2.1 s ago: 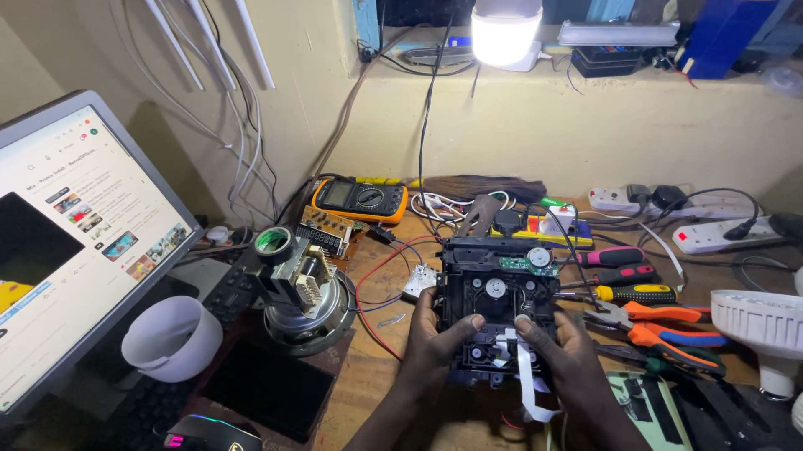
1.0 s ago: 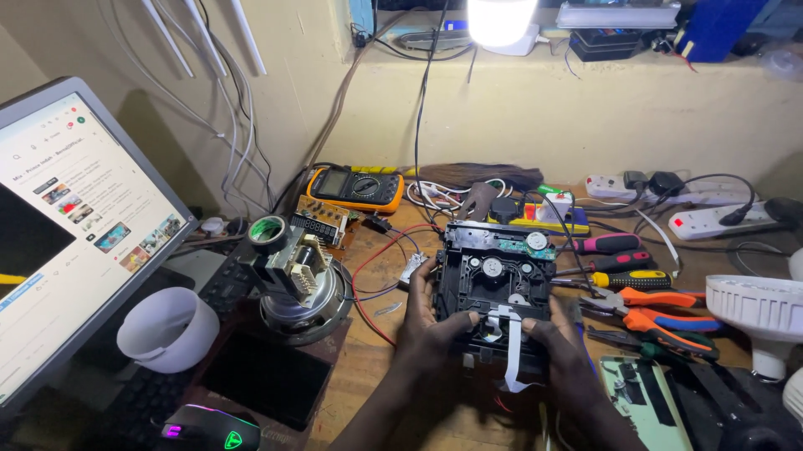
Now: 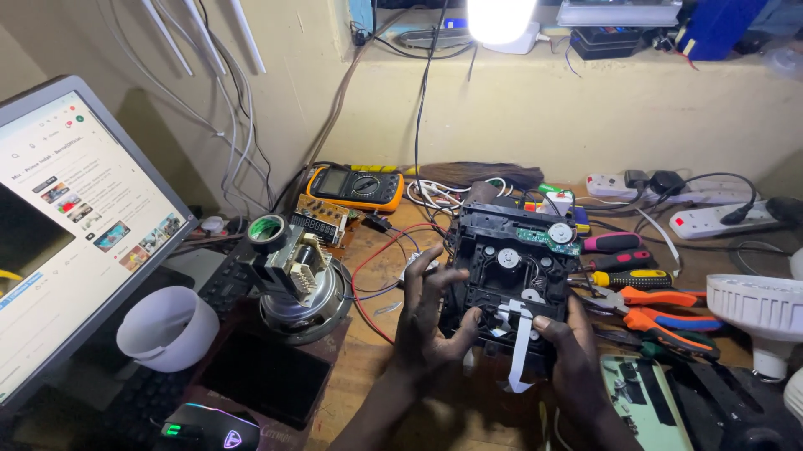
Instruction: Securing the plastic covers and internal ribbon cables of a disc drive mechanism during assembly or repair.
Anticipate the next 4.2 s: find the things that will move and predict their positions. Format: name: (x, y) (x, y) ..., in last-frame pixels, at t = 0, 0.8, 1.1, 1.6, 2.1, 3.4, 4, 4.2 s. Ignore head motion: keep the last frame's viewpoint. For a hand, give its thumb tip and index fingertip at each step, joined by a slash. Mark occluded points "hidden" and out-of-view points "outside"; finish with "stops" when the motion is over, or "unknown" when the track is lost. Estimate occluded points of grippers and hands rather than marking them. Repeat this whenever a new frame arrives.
left hand: (474, 314)/(461, 274) (428, 280)/(431, 276) (404, 269)/(372, 255) (505, 330)/(442, 258) (504, 339)/(487, 288) (495, 330)/(496, 289) (494, 338)/(495, 295) (487, 338)/(492, 298)
right hand: (541, 319)/(533, 291) (545, 315)/(564, 297) (541, 315)/(533, 287) (537, 324)/(541, 280) (543, 318)/(542, 290) (539, 317)/(523, 295) (532, 334)/(540, 284) (531, 333)/(537, 282)

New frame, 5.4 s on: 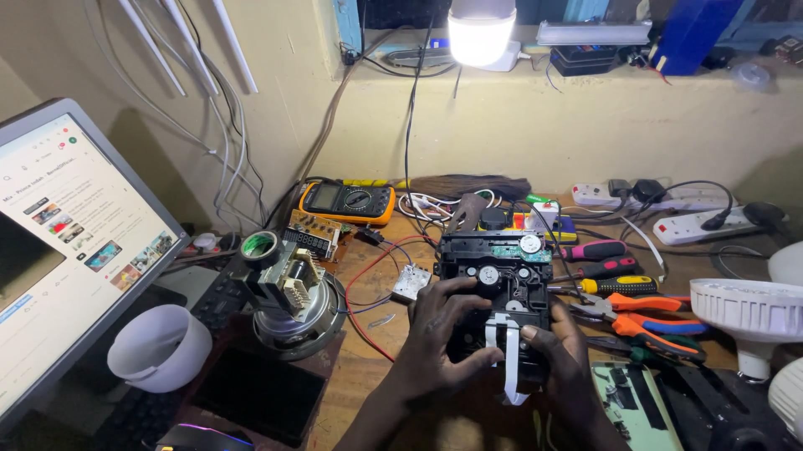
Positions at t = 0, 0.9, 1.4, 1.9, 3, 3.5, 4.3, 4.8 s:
black disc drive mechanism with white ribbon cables: (497, 306) (496, 305) (487, 308) (491, 307) (487, 313) (485, 324) (469, 329) (470, 329)
left hand: (499, 354)/(488, 308) (469, 335)/(483, 302) (480, 347)/(485, 320) (483, 342)/(484, 313) (472, 343)/(469, 322) (474, 326)/(466, 298) (467, 324)/(409, 272) (470, 324)/(407, 274)
right hand: (528, 328)/(518, 301) (523, 329)/(519, 295) (518, 338)/(527, 288) (521, 332)/(514, 294) (508, 335)/(500, 297) (516, 334)/(517, 294) (512, 332)/(519, 277) (508, 338)/(510, 294)

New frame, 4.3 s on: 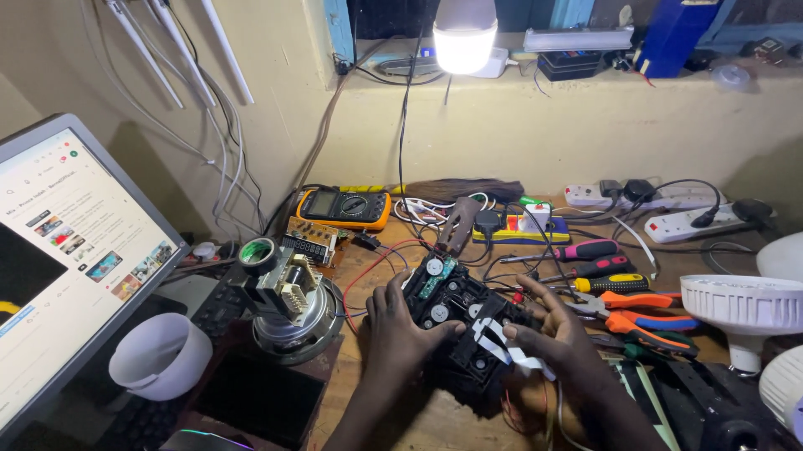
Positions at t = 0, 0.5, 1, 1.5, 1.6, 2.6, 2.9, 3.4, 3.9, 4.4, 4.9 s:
left hand: (463, 325)/(405, 275) (466, 325)/(403, 278) (472, 327)/(407, 274) (472, 326)/(409, 274) (472, 327)/(411, 274) (474, 330)/(415, 278) (475, 331)/(417, 276) (475, 332)/(419, 276) (473, 341)/(426, 279) (461, 340)/(421, 282) (458, 331)/(422, 281)
right hand: (505, 331)/(512, 277) (503, 337)/(504, 294) (499, 341)/(512, 300) (500, 341)/(513, 300) (501, 341)/(513, 299) (502, 341)/(513, 300) (504, 338)/(515, 303) (505, 344)/(519, 300) (507, 340)/(519, 296) (506, 337)/(523, 294) (504, 338)/(515, 296)

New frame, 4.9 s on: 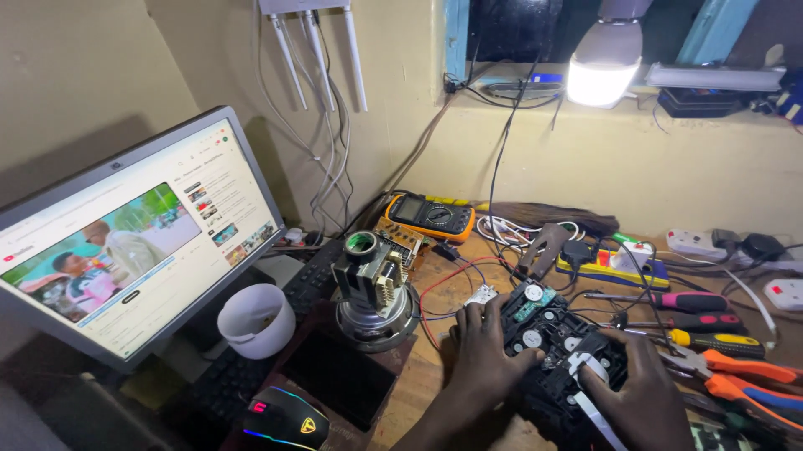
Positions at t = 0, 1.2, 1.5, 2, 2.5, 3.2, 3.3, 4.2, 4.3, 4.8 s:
black disc drive mechanism with white ribbon cables: (557, 358) (559, 361) (560, 360) (561, 358) (560, 360) (562, 359) (561, 359) (548, 382) stops
left hand: (542, 354)/(509, 298) (557, 365)/(508, 297) (555, 365)/(507, 295) (554, 365)/(509, 296) (555, 367)/(510, 297) (558, 365)/(512, 295) (559, 365)/(510, 294) (575, 292)/(578, 263) (574, 284)/(581, 251) (585, 278)/(580, 249)
right hand: (586, 373)/(603, 333) (597, 372)/(600, 327) (597, 372)/(598, 328) (600, 372)/(600, 328) (596, 372)/(598, 328) (597, 370)/(599, 330) (598, 371)/(598, 330) (579, 374)/(585, 348) stops

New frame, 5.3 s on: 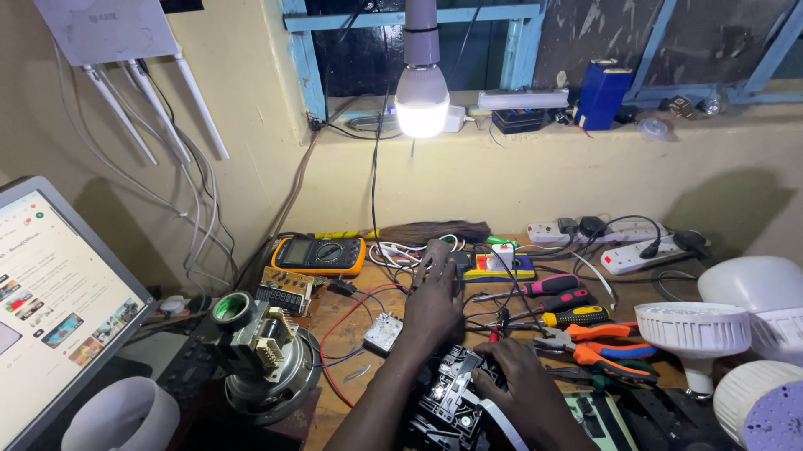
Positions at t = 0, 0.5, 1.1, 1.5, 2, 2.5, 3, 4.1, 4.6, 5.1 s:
black disc drive mechanism with white ribbon cables: (447, 393) (448, 392) (447, 395) (448, 395) (438, 387) (432, 372) (433, 373) (435, 381) (452, 393) (449, 395)
left hand: (462, 289)/(453, 260) (460, 295)/(452, 260) (460, 295)/(453, 260) (457, 298)/(452, 261) (361, 187)/(344, 174) (331, 144)/(319, 126) (347, 159)/(320, 125) (383, 215)/(384, 201) (462, 296)/(458, 270) (453, 296)/(454, 299)
right hand: (474, 372)/(474, 354) (477, 364)/(473, 353) (479, 359)/(475, 354) stops

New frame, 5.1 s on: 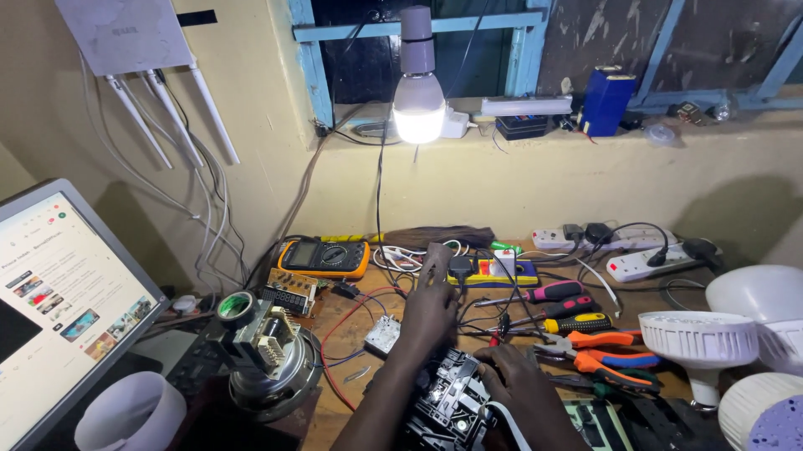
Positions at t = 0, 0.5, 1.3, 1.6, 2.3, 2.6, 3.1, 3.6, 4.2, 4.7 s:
black disc drive mechanism with white ribbon cables: (445, 398) (446, 399) (450, 400) (447, 394) (447, 352) (451, 367) (459, 373) (400, 328) (401, 329) (424, 352)
left hand: (452, 300)/(454, 303) (438, 318)/(442, 277) (457, 392)/(436, 339) (434, 362)/(418, 325) (401, 338)/(396, 307) (413, 344)/(404, 308) (419, 344)/(417, 324) (352, 316)/(361, 305) (354, 323)/(355, 315) (377, 362)/(376, 339)
right hand: (479, 366)/(473, 359) (485, 356)/(481, 348) (460, 390)/(468, 354) (472, 388)/(469, 353) (497, 352)/(506, 337) (483, 352)/(488, 340) (486, 351)/(488, 346) (512, 343)/(510, 324) (517, 410)/(502, 403) (501, 389)/(490, 394)

